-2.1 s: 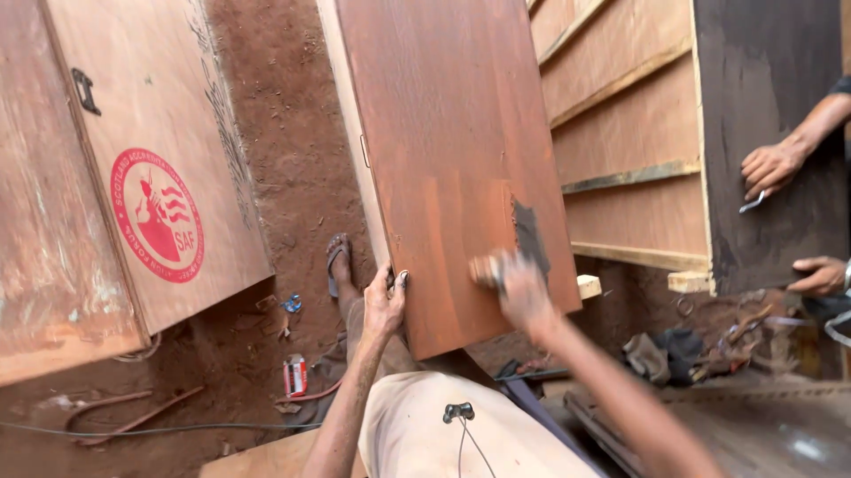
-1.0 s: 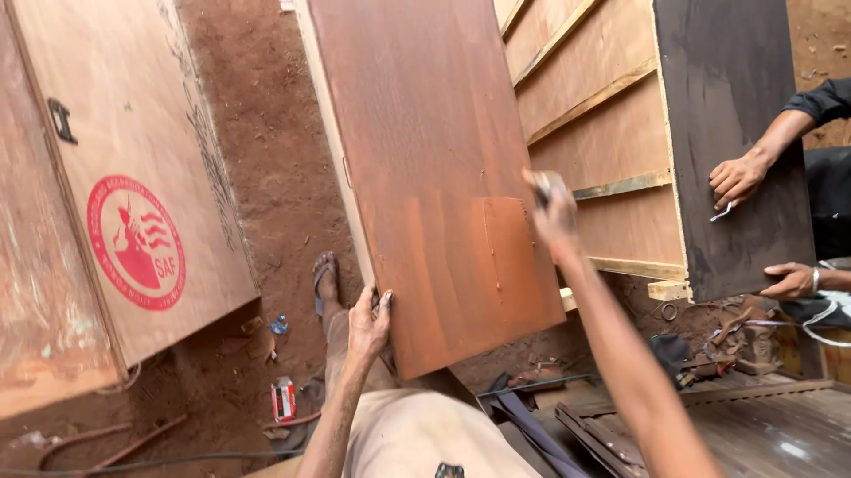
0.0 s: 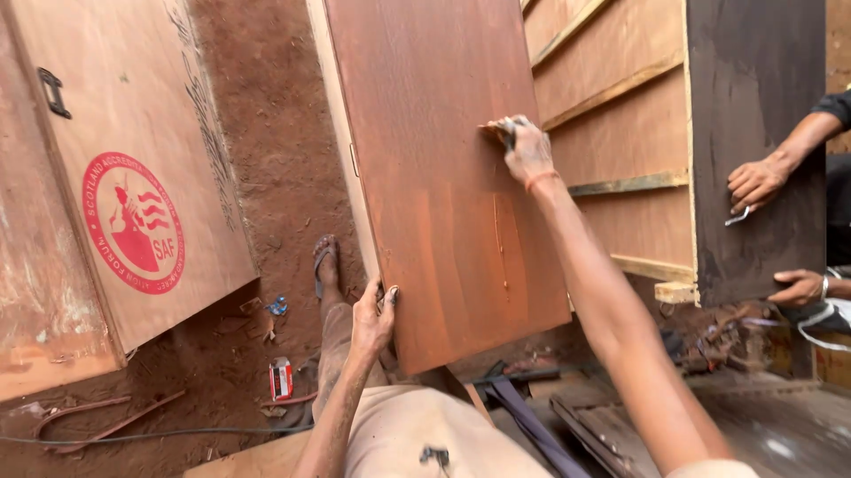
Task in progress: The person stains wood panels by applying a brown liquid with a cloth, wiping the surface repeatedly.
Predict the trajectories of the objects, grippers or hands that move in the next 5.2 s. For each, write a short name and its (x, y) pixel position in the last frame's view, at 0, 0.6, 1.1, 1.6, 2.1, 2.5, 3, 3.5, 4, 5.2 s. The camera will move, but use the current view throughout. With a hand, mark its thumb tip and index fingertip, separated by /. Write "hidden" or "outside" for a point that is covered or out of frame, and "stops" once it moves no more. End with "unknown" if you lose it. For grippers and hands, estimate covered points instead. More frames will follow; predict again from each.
flat applicator coated in orange-brown stain: (496, 130) (537, 340) (497, 371) (541, 343) (582, 281) (600, 309) (578, 318) (574, 315) (527, 354) (567, 257)
left hand: (394, 288)/(388, 269) (393, 290)/(387, 271) (389, 282)/(384, 265) (471, 311)/(465, 268) (473, 307)/(471, 255) (474, 308)/(470, 257) (475, 306)/(471, 255) (476, 304)/(470, 254) (468, 286)/(472, 256) (462, 287)/(474, 257)
right hand: (508, 135)/(492, 127) (535, 362)/(525, 338) (515, 384)/(515, 368) (548, 356)/(545, 346) (588, 295)/(570, 279) (616, 322)/(593, 305) (593, 324)/(564, 315) (578, 321)/(569, 305) (529, 369)/(526, 344) (573, 270)/(558, 258)

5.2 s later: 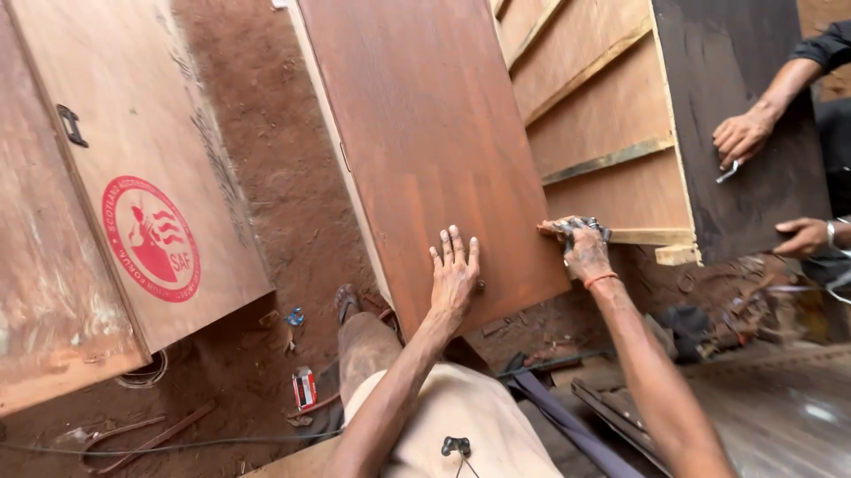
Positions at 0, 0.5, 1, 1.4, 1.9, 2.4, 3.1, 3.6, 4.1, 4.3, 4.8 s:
flat applicator coated in orange-brown stain: (558, 228) (594, 287) (515, 284) (460, 313) (481, 308) (413, 229) (391, 249) (390, 315) (390, 363) (395, 359) (487, 370)
left hand: (460, 268)/(468, 238) (456, 271)/(466, 236) (465, 274)/(464, 242) (425, 283)/(435, 266) (406, 274)/(415, 266) (341, 161)/(350, 163) (346, 152)/(346, 169) (379, 215)/(375, 228) (429, 266)/(457, 258) (468, 275)/(496, 261) (517, 285)/(535, 267)
right hand: (566, 240)/(549, 230) (601, 299)/(583, 287) (515, 294)/(512, 287) (460, 319)/(466, 309) (485, 312)/(484, 308) (418, 238)/(421, 239) (391, 253)/(400, 252) (391, 324)/(400, 323) (391, 375)/(392, 372) (394, 374)/(397, 371) (480, 390)/(486, 369)

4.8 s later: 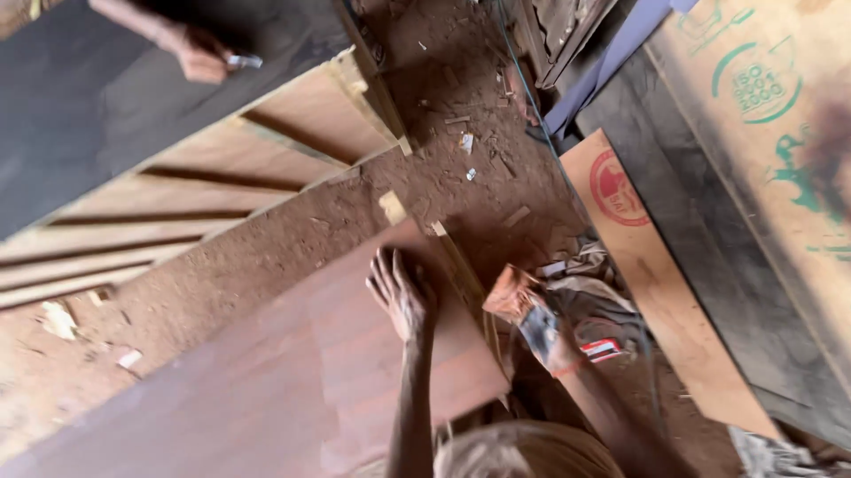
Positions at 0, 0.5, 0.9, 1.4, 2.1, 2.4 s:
flat applicator coated in orange-brown stain: (512, 295) (447, 219) (443, 261) (427, 234) (426, 222) (425, 223)
right hand: (534, 303)/(511, 293) (453, 227)/(445, 212) (452, 260)/(431, 251) (443, 242)/(435, 232) (435, 228)/(431, 216) (437, 231)/(432, 214)

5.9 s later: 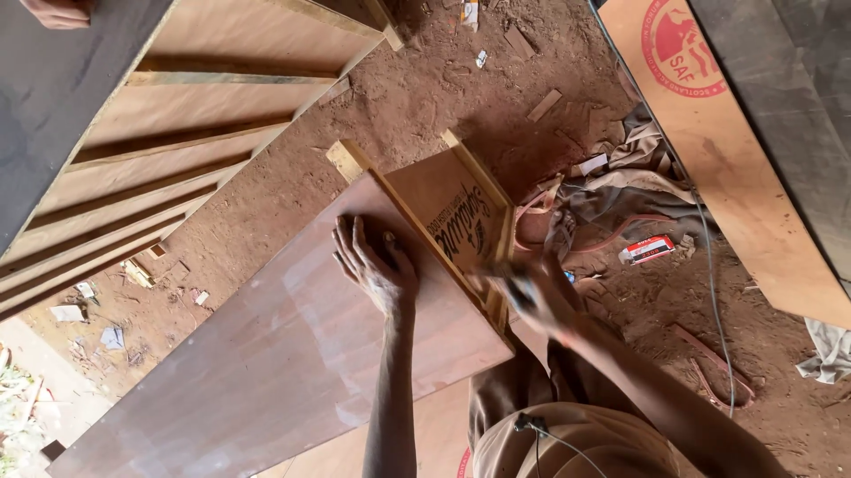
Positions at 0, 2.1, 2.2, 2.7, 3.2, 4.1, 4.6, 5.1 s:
flat applicator coated in orange-brown stain: (495, 274) (522, 328) (538, 357) (595, 362) (580, 407) (596, 410) (614, 375) (492, 301)
right hand: (502, 288)/(482, 273) (534, 332)/(527, 320) (541, 360)/(546, 346) (594, 371)/(599, 355) (577, 412)/(586, 400) (598, 417)/(600, 407) (615, 386)/(613, 369) (504, 305)/(502, 289)

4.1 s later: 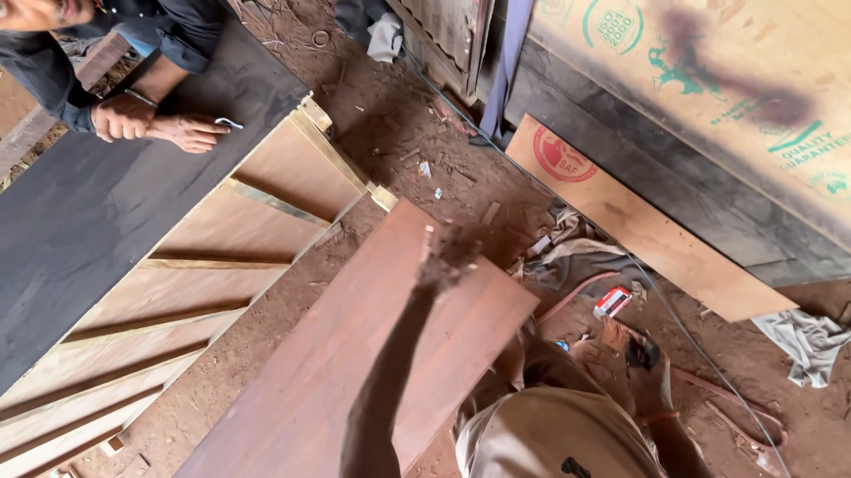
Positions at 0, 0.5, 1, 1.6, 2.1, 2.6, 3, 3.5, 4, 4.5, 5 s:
flat applicator coated in orange-brown stain: (622, 339) (619, 304) (510, 272) (451, 387) outside outside outside outside outside outside outside
left hand: (467, 263)/(480, 240) (390, 187)/(379, 167) (466, 388)/(458, 380) outside outside outside outside outside outside outside outside
right hand: (627, 343)/(624, 334) (624, 309)/(617, 302) (519, 265)/(514, 263) (448, 376)/(445, 369) outside outside outside outside outside outside outside

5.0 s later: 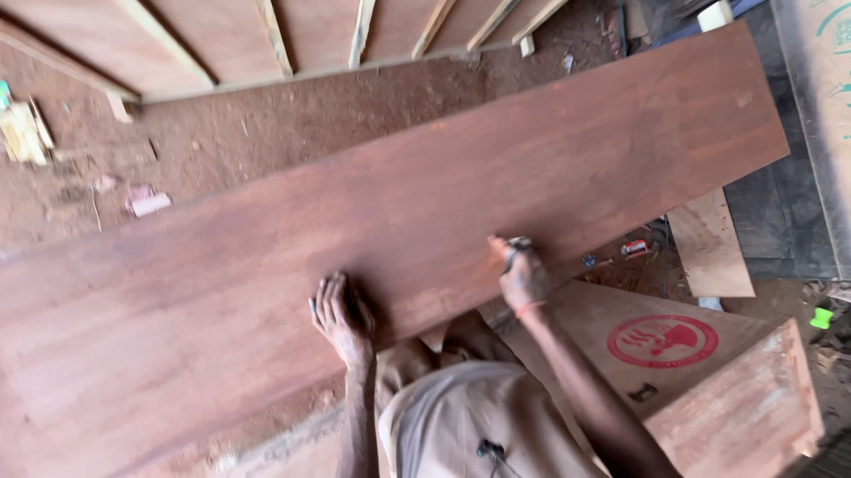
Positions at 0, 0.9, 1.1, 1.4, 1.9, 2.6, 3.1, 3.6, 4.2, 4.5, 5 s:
flat applicator coated in orange-brown stain: (505, 248) (555, 317) (593, 312) (630, 297) (674, 222) (741, 170) (761, 175) (731, 179) (759, 178) (755, 183) (755, 168)
left hand: (354, 293)/(341, 275) (508, 260)/(516, 246) (624, 240)/(636, 228) (703, 195)/(715, 186) (737, 167)/(748, 152) (746, 171)/(749, 154) (743, 170)/(745, 154) (739, 170)/(740, 154) (744, 172)/(746, 156) stops
right hand: (509, 257)/(494, 241) (572, 320)/(558, 308) (610, 319)/(596, 303) (648, 321)/(636, 304) (680, 235)/(677, 229) (742, 174)/(736, 169) (757, 182)/(758, 174) (727, 186)/(736, 173) (759, 184)/(761, 169) (755, 187)/(755, 174) (755, 176)/(754, 163)

